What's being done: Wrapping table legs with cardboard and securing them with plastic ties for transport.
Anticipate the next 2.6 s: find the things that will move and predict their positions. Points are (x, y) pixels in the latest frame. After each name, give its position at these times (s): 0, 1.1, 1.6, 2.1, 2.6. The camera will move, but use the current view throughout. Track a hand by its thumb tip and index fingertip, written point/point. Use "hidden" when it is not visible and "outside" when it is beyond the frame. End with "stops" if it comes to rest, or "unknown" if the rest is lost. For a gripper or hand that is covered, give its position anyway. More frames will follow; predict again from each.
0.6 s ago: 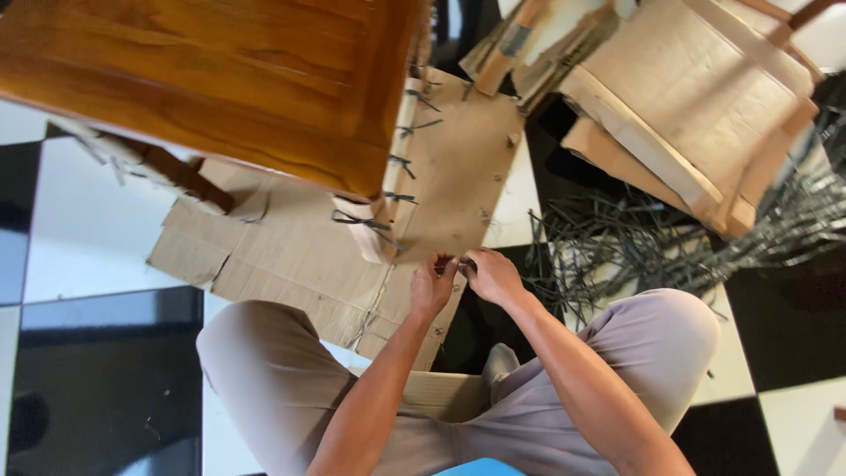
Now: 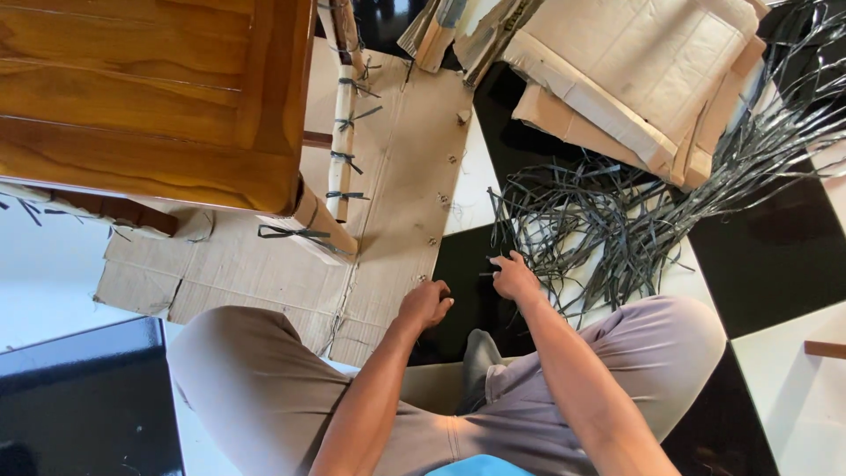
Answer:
black plastic tie strip: (484, 275) (458, 263) (434, 252) (406, 251) (370, 251)
left hand: (448, 303)/(445, 295) (446, 284)/(445, 271) (427, 264)/(429, 261) (385, 259)/(380, 256) (334, 270)/(334, 263)
right hand: (498, 273)/(495, 261) (465, 266)/(462, 255) (443, 256)/(440, 251) (425, 254)/(423, 244) (391, 246)/(395, 240)

